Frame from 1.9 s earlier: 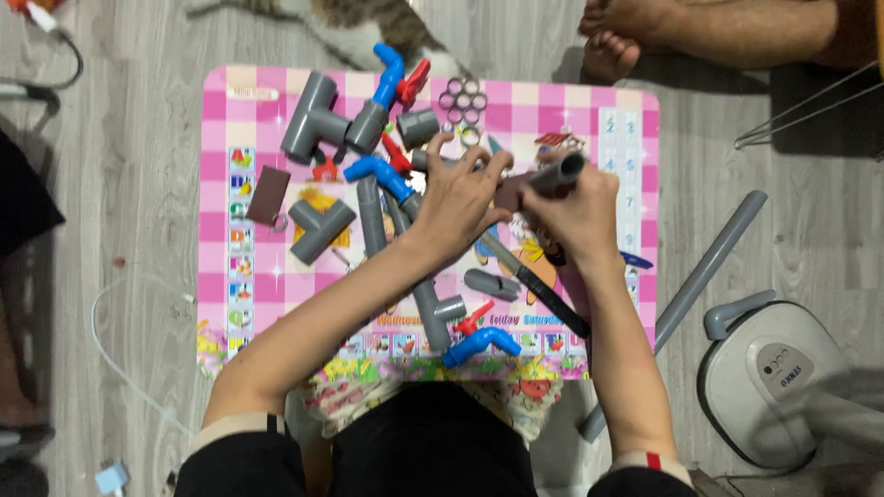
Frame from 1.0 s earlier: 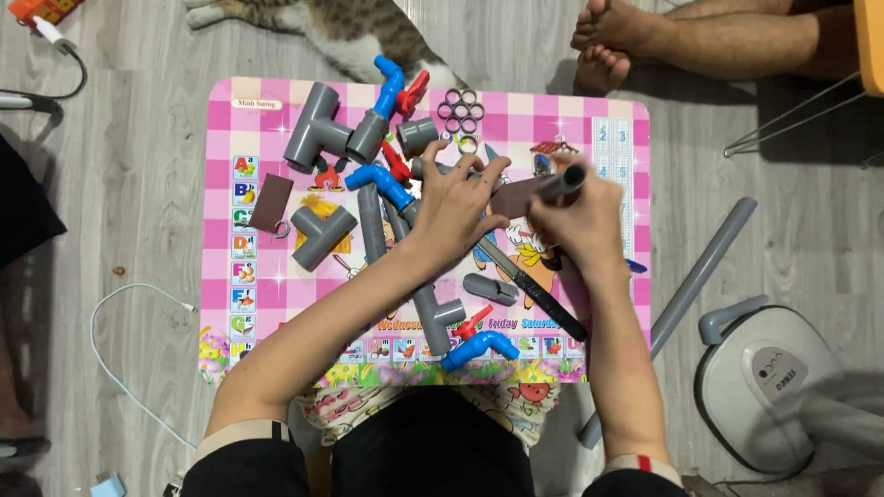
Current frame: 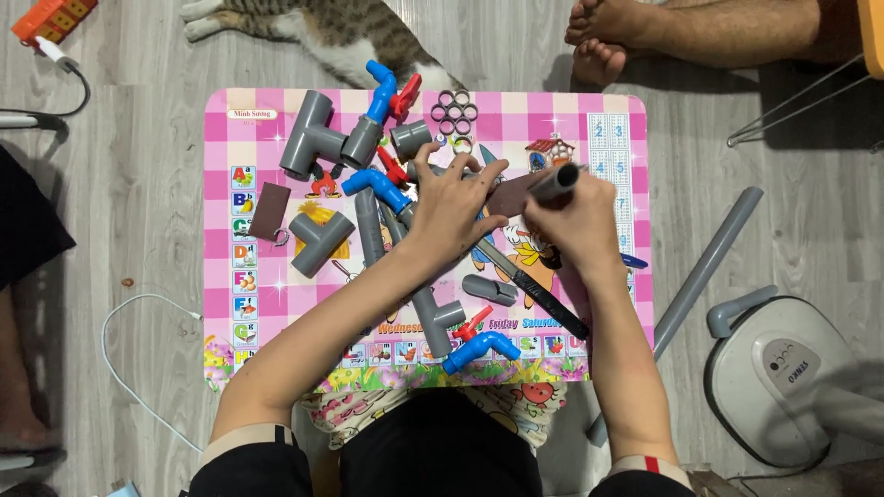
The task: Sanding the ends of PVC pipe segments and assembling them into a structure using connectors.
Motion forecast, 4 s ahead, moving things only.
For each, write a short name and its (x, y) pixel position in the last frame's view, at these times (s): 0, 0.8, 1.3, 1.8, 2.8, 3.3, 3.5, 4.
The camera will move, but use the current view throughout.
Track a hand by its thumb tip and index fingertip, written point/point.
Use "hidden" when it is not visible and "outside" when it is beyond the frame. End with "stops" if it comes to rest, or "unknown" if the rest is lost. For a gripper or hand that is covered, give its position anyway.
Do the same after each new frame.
short gray PVC pipe with a slanted end: (554, 184) (563, 164) (554, 169) (560, 175) (562, 181) (575, 181) stops
left hand: (508, 215)/(505, 159) (517, 209)/(505, 171) (522, 203)/(508, 177) (524, 205)/(513, 183) (527, 207)/(512, 183) (518, 199)/(512, 169) (524, 201)/(506, 188) (512, 188)/(508, 188)
right hand: (520, 202)/(532, 180) (560, 154)/(549, 155) (545, 168)/(538, 164) (548, 181)/(541, 167) (544, 189)/(546, 173) (559, 185)/(564, 168) (548, 191)/(554, 174) (551, 192)/(557, 176)

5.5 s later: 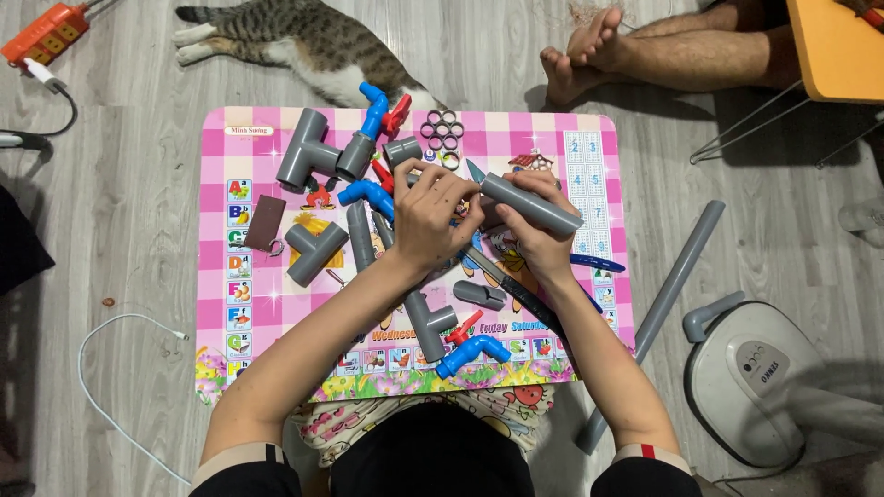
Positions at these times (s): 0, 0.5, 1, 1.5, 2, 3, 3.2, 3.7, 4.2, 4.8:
left hand: (476, 190)/(478, 190) (474, 190)/(477, 192) (472, 191)/(473, 193) (473, 193)/(473, 196) (470, 193)/(469, 200) (460, 193)/(459, 195) (460, 193)/(458, 197) (455, 193)/(455, 197) (451, 200)/(452, 203) (462, 195)/(455, 203)
right hand: (495, 205)/(512, 183) (487, 205)/(504, 187) (489, 206)/(505, 190) (487, 206)/(504, 190) (487, 207)/(503, 192) (481, 205)/(497, 187) (480, 205)/(496, 186) (478, 206)/(497, 187) (496, 191)/(517, 178) (506, 184)/(528, 175)

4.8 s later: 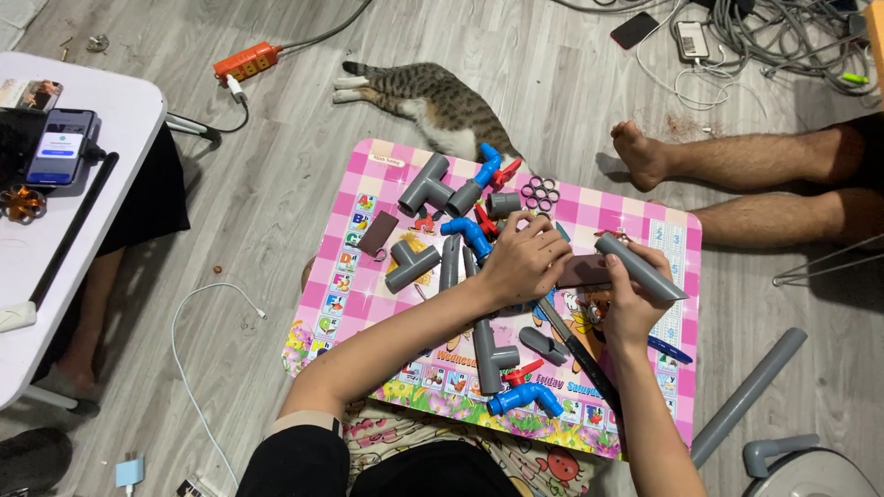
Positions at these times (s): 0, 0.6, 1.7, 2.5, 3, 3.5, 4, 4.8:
left hand: (571, 249)/(561, 255) (570, 253)/(567, 254) (567, 260)/(568, 248) (557, 257)/(564, 253) (556, 259)/(558, 257) (567, 268)/(553, 264) (568, 285)/(555, 263) (562, 287)/(570, 255)

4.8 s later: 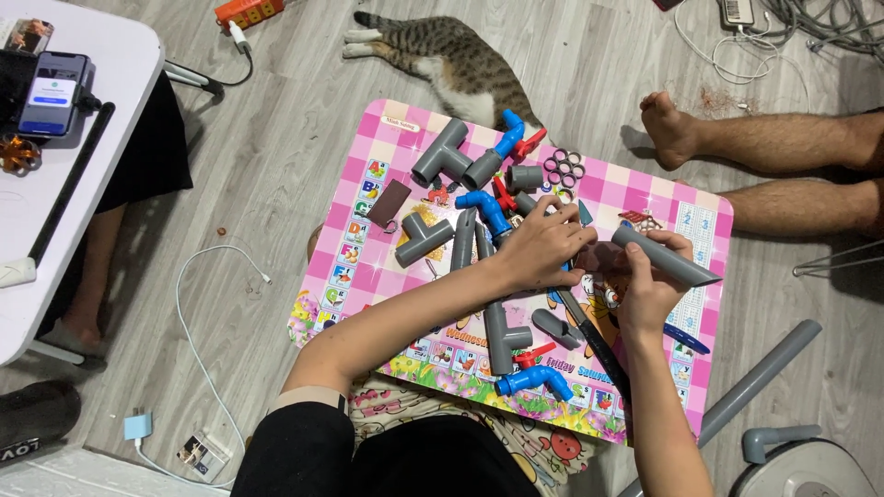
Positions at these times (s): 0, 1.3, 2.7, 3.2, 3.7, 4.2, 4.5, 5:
short gray PVC pipe with a slanted end: (664, 257) (662, 256) (666, 259) (662, 264) (635, 261) (628, 272) (638, 279) (638, 272)
brown sandpaper strip: (598, 257) (597, 261) (603, 265) (606, 265) (593, 242) (590, 232) (601, 235) (610, 251)
left hand: (578, 267)/(590, 235) (574, 270)/(590, 237) (583, 278)/(586, 251) (584, 277)/(590, 251) (576, 255)/(579, 232) (578, 245)/(578, 229) (579, 250)/(576, 236) (583, 269)/(577, 247)
right hand: (636, 236)/(657, 236) (632, 237)/(654, 236) (634, 240)/(655, 239) (626, 243)/(651, 244) (603, 247)/(629, 231) (599, 260)/(623, 244) (608, 270)/(631, 254) (612, 267)/(642, 243)

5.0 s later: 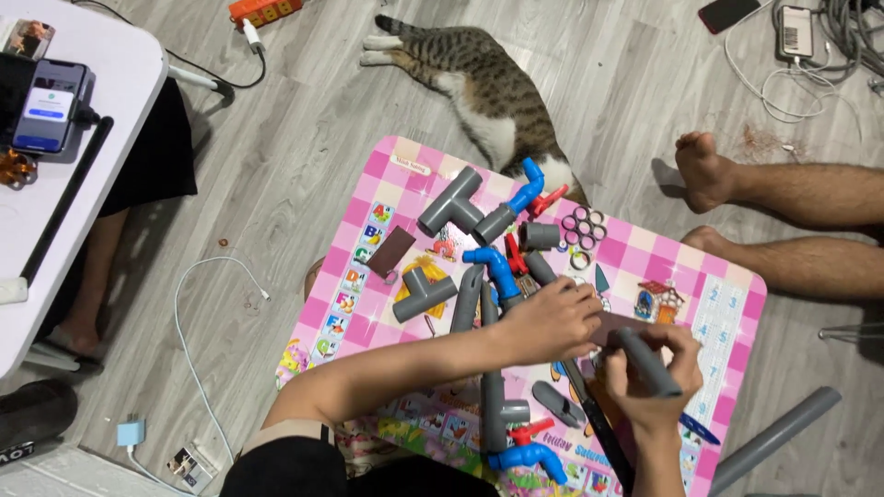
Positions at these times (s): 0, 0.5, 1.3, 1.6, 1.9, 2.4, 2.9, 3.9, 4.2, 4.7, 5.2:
short gray PVC pipe with a slanted end: (645, 362) (641, 340) (630, 347) (634, 346) (637, 345) (630, 343) (645, 334) (638, 346) (636, 343) (664, 337) (647, 347)
left hand: (587, 346)/(583, 321) (589, 353)/(583, 325) (590, 352)/(580, 327) (589, 350)/(579, 328) (589, 351)/(577, 329) (592, 354)/(582, 331) (597, 353)/(595, 327) (598, 353)/(616, 314) (597, 352)/(617, 311) (599, 357)/(614, 316) (601, 359)/(617, 321)
right hand: (618, 351)/(653, 331) (613, 350)/(630, 325) (596, 352)/(615, 336) (599, 348)/(618, 334) (601, 349)/(619, 333) (598, 347)/(620, 333) (621, 342)/(645, 325) (607, 341)/(630, 338) (606, 341)/(628, 337) (625, 334)/(651, 329) (611, 343)/(632, 338)

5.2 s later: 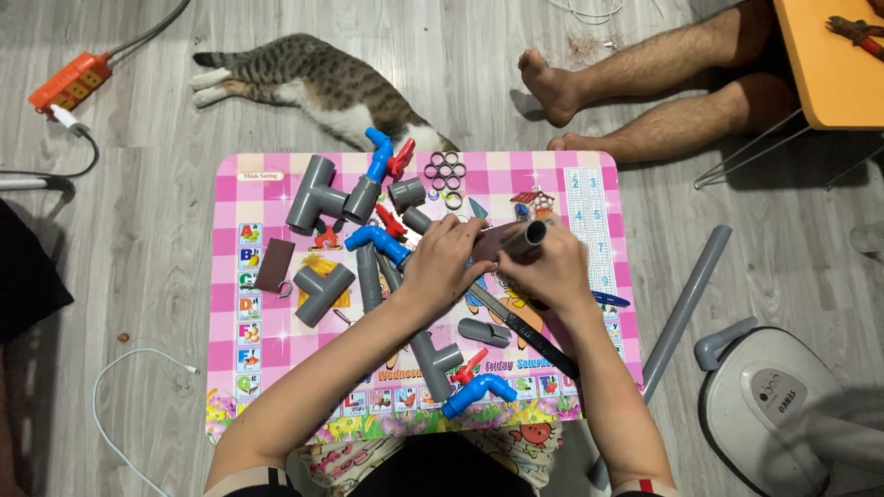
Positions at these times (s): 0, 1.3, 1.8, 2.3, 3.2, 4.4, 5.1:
short gray PVC pipe with a slanted end: (524, 239) (533, 227) (519, 239) (525, 223) (535, 236) (548, 217) (545, 221)
left hand: (489, 265)/(487, 226) (492, 263)/(488, 221) (491, 265)/(486, 220) (485, 267)/(482, 213) (477, 265)/(474, 211) (475, 264)/(474, 213) (473, 265)/(469, 206)
right hand: (494, 249)/(509, 237) (503, 242)/(515, 219) (496, 250)/(509, 236) (498, 241)/(513, 223) (498, 240)/(512, 219) (524, 234)/(547, 200) (565, 241)/(573, 248)

